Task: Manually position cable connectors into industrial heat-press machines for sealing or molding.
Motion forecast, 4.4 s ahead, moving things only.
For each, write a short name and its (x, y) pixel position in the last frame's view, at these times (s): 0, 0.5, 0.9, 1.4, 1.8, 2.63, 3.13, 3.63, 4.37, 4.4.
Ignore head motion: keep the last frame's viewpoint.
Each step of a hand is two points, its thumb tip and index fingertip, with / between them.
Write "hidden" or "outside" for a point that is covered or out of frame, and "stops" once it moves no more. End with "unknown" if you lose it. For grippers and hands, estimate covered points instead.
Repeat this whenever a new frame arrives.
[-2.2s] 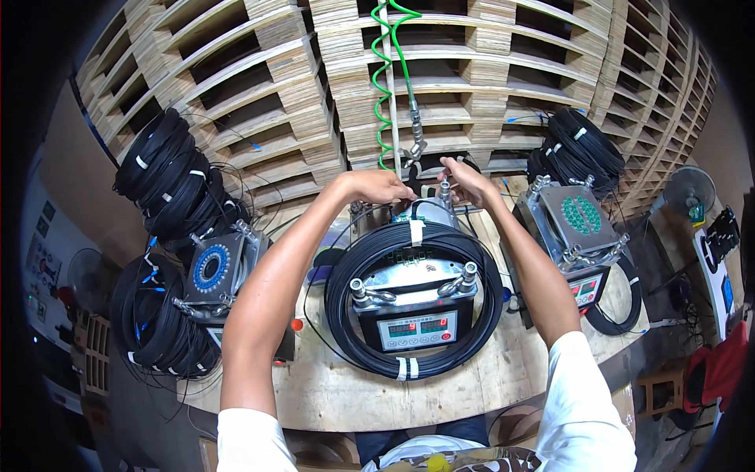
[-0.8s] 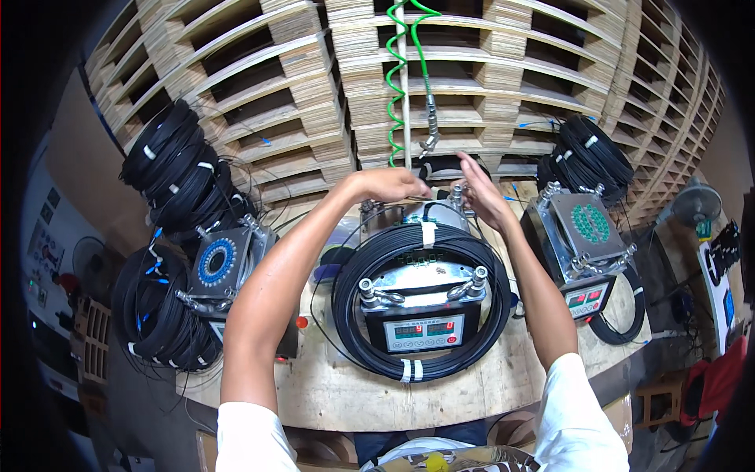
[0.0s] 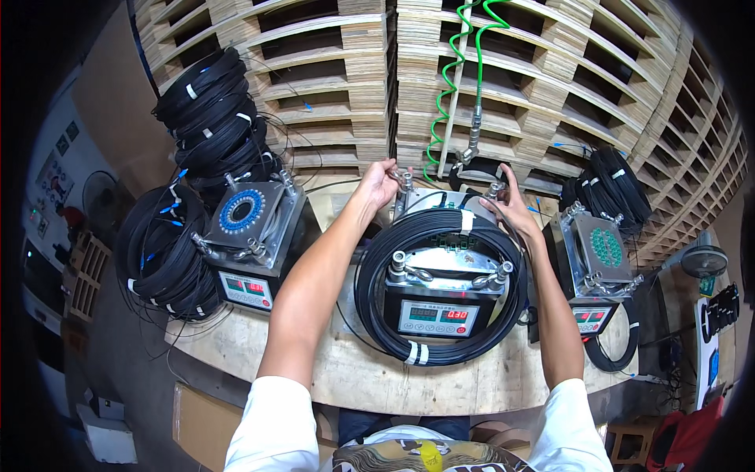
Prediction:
metal clamp lever: (418, 273) (418, 273) (418, 273) (418, 273) (418, 273) (383, 271) (381, 272) (383, 266) stops
metal clamp lever: (486, 280) (486, 280) (486, 280) (486, 280) (486, 280) (486, 280) (484, 277) (507, 285) (515, 282) (515, 282)
left hand: (399, 156)/(401, 160) (394, 159)/(400, 164) (391, 166)/(399, 166) (391, 171)/(398, 172) (401, 253)/(406, 240) (390, 269)/(387, 262) (392, 283)/(382, 266) (380, 271)/(378, 266) stops
right hand: (484, 201)/(503, 165) (485, 200)/(503, 167) (484, 198)/(503, 166) (486, 200)/(503, 170) (529, 242)/(528, 237) (484, 293)/(486, 269) (485, 294)/(485, 270) (495, 292)/(508, 291) (519, 285)/(526, 275) (518, 285)/(525, 274)

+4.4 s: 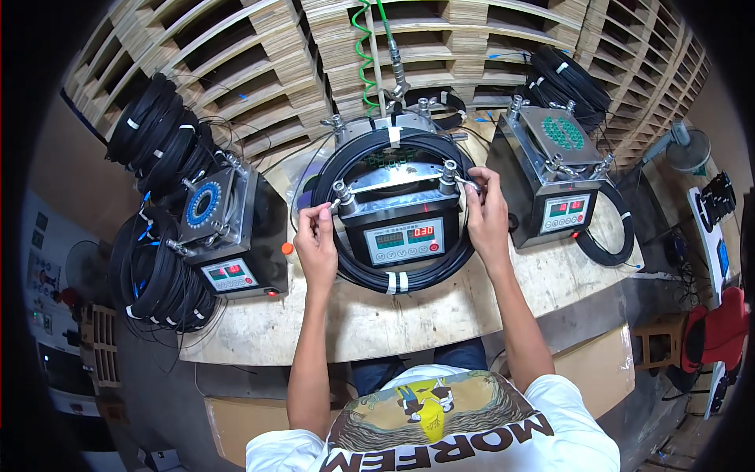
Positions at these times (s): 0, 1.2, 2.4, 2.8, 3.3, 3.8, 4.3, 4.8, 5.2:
left hand: (328, 211)/(328, 210) (329, 208)/(331, 209) (317, 256)/(305, 241) (323, 259)/(314, 244) (325, 259)/(322, 249) (328, 261)/(328, 266) (331, 262)/(332, 271) (305, 232)/(300, 215) (308, 192)/(312, 173)
right hand: (469, 185)/(475, 173) (430, 251)/(430, 248) (453, 252)/(471, 241) (456, 254)/(471, 242) (468, 239)/(482, 234) (450, 255)/(460, 259) (453, 257)/(457, 263) (470, 220)/(489, 199) (488, 152)/(465, 142)

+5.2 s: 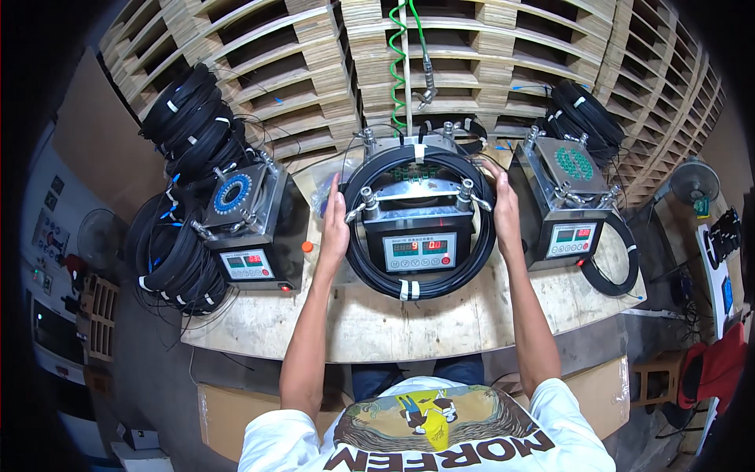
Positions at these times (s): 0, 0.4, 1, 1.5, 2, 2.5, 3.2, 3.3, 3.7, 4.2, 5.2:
left hand: (337, 193)/(341, 177) (331, 208)/(319, 195) (352, 216)/(341, 214) (353, 120)/(348, 127) (363, 129)/(362, 134) (316, 136)/(334, 145) (350, 137)/(362, 143) (349, 136)/(361, 140) (360, 133)/(354, 129) (355, 128)/(359, 136) (354, 127)/(357, 134)
right hand: (504, 174)/(484, 164) (503, 184)/(499, 177) (483, 202)/(486, 203) (474, 122)/(469, 126) (453, 119)/(456, 130) (471, 110)/(466, 124) (469, 116)/(454, 134) (470, 115)/(454, 132) (470, 120)/(458, 137) (468, 119)/(453, 135) (464, 122)/(459, 127)

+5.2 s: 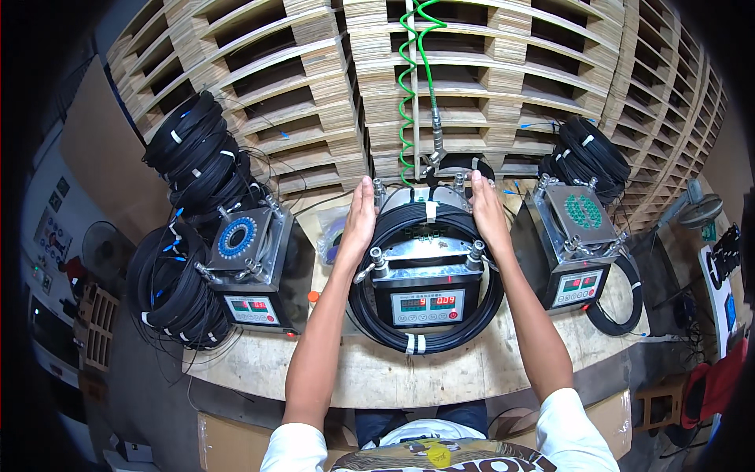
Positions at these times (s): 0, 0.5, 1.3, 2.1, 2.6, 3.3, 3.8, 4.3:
left hand: (365, 179)/(367, 182) (367, 180)/(374, 189) (369, 182)/(375, 194) (366, 180)/(365, 183) (364, 182)/(364, 184) (362, 182)/(360, 186) (365, 183)/(370, 192) (365, 184)/(379, 193)

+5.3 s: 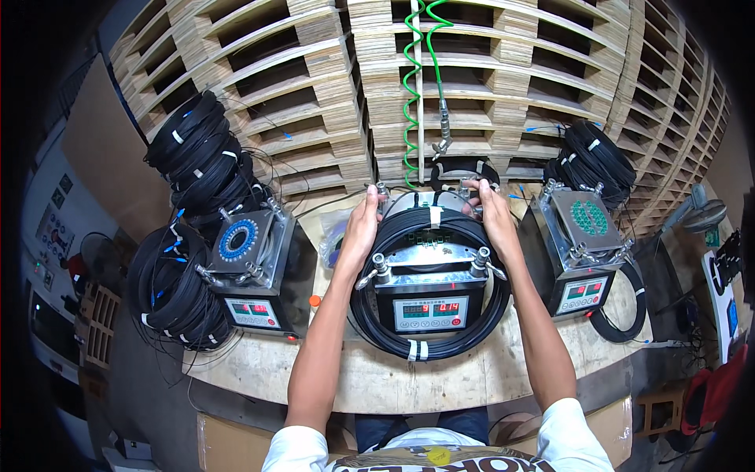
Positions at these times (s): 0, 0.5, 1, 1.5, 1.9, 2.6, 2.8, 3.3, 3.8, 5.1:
left hand: (371, 188)/(384, 204) (375, 188)/(382, 201) (363, 186)/(378, 196) (369, 186)/(379, 202) (371, 186)/(374, 193) (373, 186)/(371, 190) (371, 185)/(373, 188) (373, 186)/(375, 192) (373, 186)/(375, 195) (374, 185)/(372, 188)

